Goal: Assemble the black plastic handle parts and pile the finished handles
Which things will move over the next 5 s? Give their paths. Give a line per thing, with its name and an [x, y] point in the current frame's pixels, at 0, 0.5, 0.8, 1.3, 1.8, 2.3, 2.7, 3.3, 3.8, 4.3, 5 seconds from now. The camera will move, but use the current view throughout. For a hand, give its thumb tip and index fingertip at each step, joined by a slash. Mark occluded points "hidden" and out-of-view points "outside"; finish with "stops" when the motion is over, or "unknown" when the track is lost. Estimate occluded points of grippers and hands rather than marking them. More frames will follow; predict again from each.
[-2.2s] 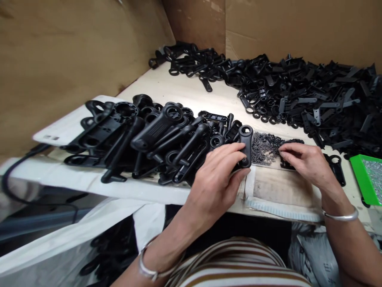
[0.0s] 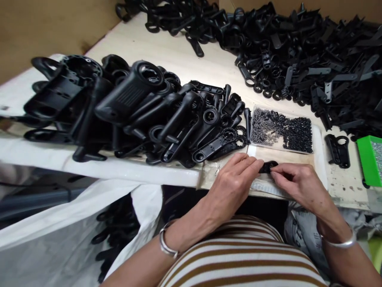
black plastic handle with ring end: [264, 167] [271, 166] hidden hidden hidden [275, 166] [275, 166] [275, 166] hidden hidden hidden
tiny black pin: hidden hidden hidden hidden hidden hidden hidden [300, 155] [286, 166] [282, 166] [279, 167]
left hand: [257, 170]/[266, 165] [270, 175]/[278, 169] [279, 168]/[287, 167] [273, 165]/[280, 158] [281, 158]/[292, 154] [274, 165]/[282, 166] [272, 163]/[274, 160] [284, 163]/[279, 158] [282, 168]/[278, 162] [283, 167]/[276, 163] [282, 170]/[276, 166]
right hand: [274, 173]/[267, 176] [281, 165]/[278, 163] [284, 162]/[280, 162] [279, 169]/[276, 169] [289, 165]/[287, 172] [300, 135]/[293, 132] [301, 134]/[296, 136] [302, 154]/[297, 154] [291, 165]/[287, 162] [282, 170]/[286, 165] [280, 171]/[280, 167]

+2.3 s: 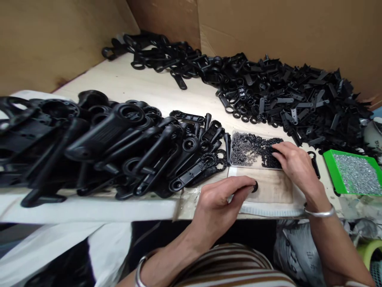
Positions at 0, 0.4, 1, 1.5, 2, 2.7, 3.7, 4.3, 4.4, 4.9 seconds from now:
black plastic handle with ring end: [254, 187] [254, 187] [254, 187] hidden hidden hidden [246, 188] stops
tiny black pin: hidden hidden [273, 174] [262, 185] [257, 186] [255, 188] [269, 184] [253, 191] hidden hidden
left hand: [250, 186]/[257, 187] [248, 184]/[250, 181] [258, 184]/[254, 179] [257, 188]/[253, 183] [257, 188]/[251, 184] [257, 191]/[252, 187] [242, 196]/[249, 190] [232, 197]/[241, 203] stops
right hand: [276, 153]/[271, 151] [277, 152]/[274, 154] [274, 173]/[272, 172] [265, 184]/[264, 181] [258, 190]/[261, 184] [257, 191]/[258, 187] [270, 188]/[267, 188] [258, 198]/[251, 195] [256, 198]/[250, 194] [251, 195]/[248, 196]

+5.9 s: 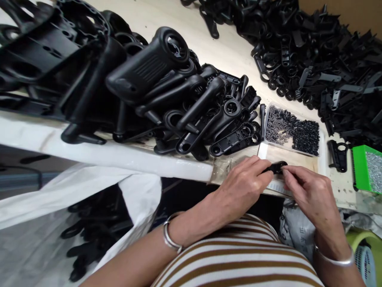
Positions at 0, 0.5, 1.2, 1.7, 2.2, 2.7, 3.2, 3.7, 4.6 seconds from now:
black plastic handle with ring end: [274, 167] [274, 167] [276, 168] [279, 164] [274, 160] [262, 159] stops
tiny black pin: hidden hidden hidden hidden hidden hidden [304, 181] [293, 182] [289, 184]
left hand: [267, 173]/[269, 180] [266, 173]/[270, 181] [266, 174]/[270, 182] [271, 178]/[273, 179] [263, 175]/[273, 172] [284, 171]/[279, 178] [298, 185]/[297, 186] [305, 187]/[294, 177] [289, 188]/[292, 180]
right hand: [286, 172]/[280, 170] [285, 171]/[281, 170] [283, 174]/[281, 175] [286, 184]/[282, 180] [291, 182]/[286, 179] [297, 183]/[296, 181] [307, 183]/[300, 177] [292, 186]/[295, 184] [291, 187]/[289, 188]

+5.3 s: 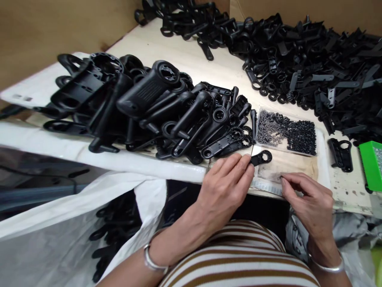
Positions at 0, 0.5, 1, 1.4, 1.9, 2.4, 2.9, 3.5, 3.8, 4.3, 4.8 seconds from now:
black plastic handle with ring end: [257, 159] [268, 169] [268, 168] [268, 169] [267, 169] [267, 168] [266, 168] [273, 170] [272, 170] [343, 153] [331, 147]
left hand: [248, 174]/[253, 169] [257, 180]/[264, 176] [257, 180]/[264, 178] [258, 180]/[264, 177] [256, 180]/[263, 177] [257, 180]/[262, 177] [255, 180]/[264, 178] [262, 189]/[272, 185] [259, 189]/[271, 184] [257, 177]/[269, 176] [236, 148]/[241, 150]
right hand: [285, 180]/[281, 183] [285, 176]/[280, 176] [277, 175]/[272, 178] [276, 171]/[273, 177] [276, 170]/[276, 183] [283, 177]/[276, 183] [279, 170]/[274, 167] [276, 170]/[285, 157] [274, 169]/[281, 156] [351, 153]/[349, 128] [333, 146]/[327, 134]

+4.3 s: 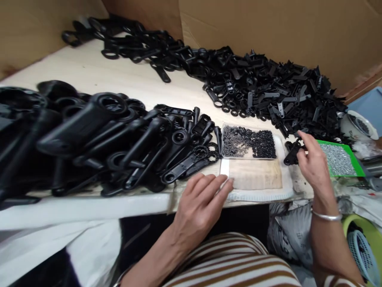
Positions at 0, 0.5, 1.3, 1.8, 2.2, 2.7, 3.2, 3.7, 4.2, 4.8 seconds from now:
black plastic handle with ring end: [294, 152] [286, 149] stops
black plastic handle with ring end: [198, 166] [201, 162] [236, 181] stops
tiny black pin: hidden hidden hidden hidden hidden hidden hidden [257, 164] [242, 171] [239, 174]
left hand: [225, 189]/[235, 185] [200, 166]/[206, 167] [232, 188]/[235, 189] [226, 184]/[232, 181] [233, 182]/[243, 177] [230, 176]/[235, 175] [227, 173]/[231, 167] [242, 170]/[238, 162] [241, 171]/[235, 160] [240, 174]/[234, 163]
right hand: [298, 151]/[293, 132] [287, 148]/[282, 138] [251, 151]/[247, 154] [252, 148]/[252, 152] [235, 173]/[238, 184] [265, 150]/[262, 148] [265, 144]/[262, 146] [257, 166]/[255, 163] [244, 175]/[242, 170] [244, 177]/[236, 174]

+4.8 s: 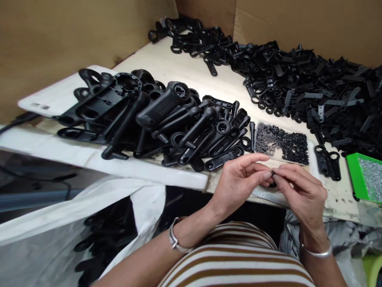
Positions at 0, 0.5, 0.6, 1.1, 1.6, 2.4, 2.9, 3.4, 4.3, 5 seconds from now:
tiny black pin: [273, 173] [270, 172] [274, 174] [277, 182] hidden hidden hidden hidden hidden hidden
left hand: [278, 174]/[270, 161] [266, 176]/[274, 167] [265, 177]/[273, 168] [255, 184]/[258, 191] [254, 185]/[257, 192] [255, 185]/[258, 192] [254, 185]/[257, 194] [255, 186]/[258, 193] [263, 190]/[264, 196] [263, 191]/[262, 201]
right hand: [275, 177]/[270, 172] [275, 179]/[266, 175] [279, 178]/[272, 176] [281, 188]/[275, 186] [273, 188]/[270, 188] [274, 184]/[271, 186] [278, 187]/[273, 196] [278, 181]/[278, 176] [281, 180]/[277, 168] [278, 183]/[273, 170]

